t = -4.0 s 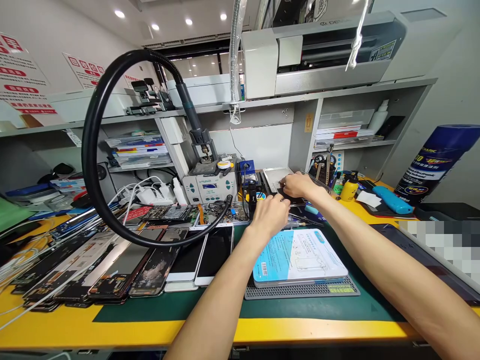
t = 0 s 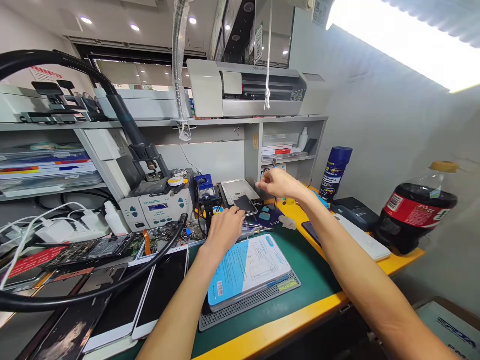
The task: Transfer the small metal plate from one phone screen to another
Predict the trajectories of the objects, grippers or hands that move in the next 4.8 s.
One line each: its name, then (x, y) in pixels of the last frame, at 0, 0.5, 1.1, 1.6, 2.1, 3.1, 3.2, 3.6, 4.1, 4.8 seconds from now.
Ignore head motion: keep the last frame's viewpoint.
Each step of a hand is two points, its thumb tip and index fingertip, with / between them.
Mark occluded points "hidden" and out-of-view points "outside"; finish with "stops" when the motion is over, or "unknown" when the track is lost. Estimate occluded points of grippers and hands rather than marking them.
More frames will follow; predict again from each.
right hand: (257, 188)/(263, 189) (266, 230)/(267, 226) (269, 228)/(271, 226) (266, 224)/(266, 220) (269, 224)/(271, 223) (242, 204)/(242, 198) stops

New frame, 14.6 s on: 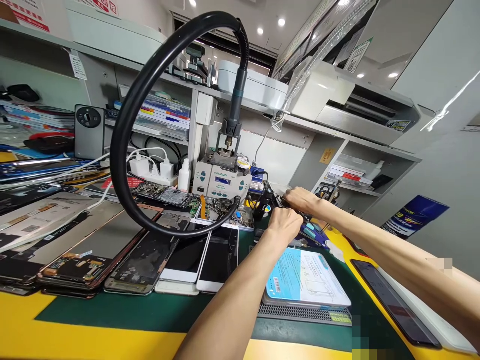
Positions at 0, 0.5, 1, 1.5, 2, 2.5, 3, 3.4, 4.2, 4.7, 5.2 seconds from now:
phone screen with black and silver back: (289, 207) (298, 210) (334, 229) (339, 271) outside outside outside outside outside outside outside
left hand: (297, 230)/(294, 222) (298, 225)/(297, 214) (343, 253)/(346, 242) (338, 300)/(326, 293) outside/(349, 341) outside outside outside outside outside outside
right hand: (284, 206)/(285, 204) (290, 200)/(291, 197) (346, 234)/(337, 235) (369, 282)/(350, 263) (371, 356)/outside outside outside (359, 358)/(349, 354) outside outside outside

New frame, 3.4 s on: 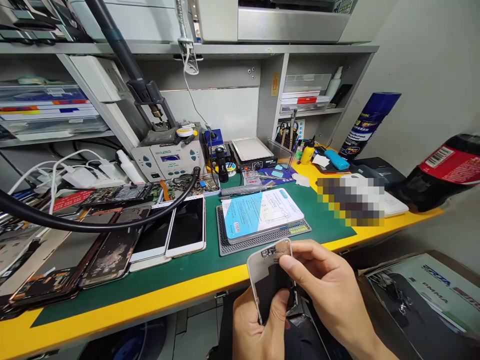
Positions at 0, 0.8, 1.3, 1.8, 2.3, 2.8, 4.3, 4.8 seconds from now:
phone screen with black and silver back: (271, 279) (274, 306) (274, 320) (275, 315) (266, 300) (271, 290) (269, 283) (272, 272)
left hand: (287, 285)/(290, 302) (263, 286)/(268, 280) (255, 276)/(265, 304) (259, 276)/(266, 304) (255, 265)/(259, 267) (274, 282)/(275, 269) (281, 295)/(280, 286) (287, 304)/(293, 307)
right hand: (280, 257)/(277, 256) (280, 272)/(289, 281) (273, 276)/(279, 281) (279, 277)/(282, 284) (273, 285)/(264, 276) (288, 274)/(276, 259) (285, 275)/(280, 264) (273, 262)/(264, 290)

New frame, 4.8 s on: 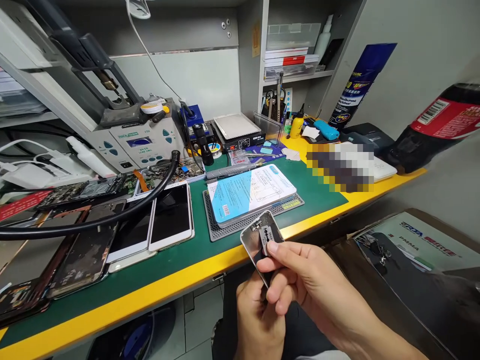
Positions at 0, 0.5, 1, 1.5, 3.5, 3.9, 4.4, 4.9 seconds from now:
phone screen with black and silver back: (266, 250) (265, 250) (267, 246) (266, 249) (268, 243) (273, 247) (314, 272) (269, 286)
thin metal razor blade: (267, 239) (265, 235) (269, 228) (270, 225) (266, 232) hidden hidden hidden
left hand: (284, 279)/(290, 279) (279, 268)/(283, 286) (277, 268)/(289, 280) (274, 274)/(285, 273) (272, 260)/(278, 270) (279, 266)/(287, 261) (281, 288)/(288, 254) unknown
right hand: (266, 241)/(259, 270) (263, 238)/(256, 263) (269, 232)/(262, 241) (269, 229)/(266, 245) (263, 232)/(259, 247) (270, 237)/(270, 262) (301, 262)/(313, 307) (275, 267)/(280, 318)

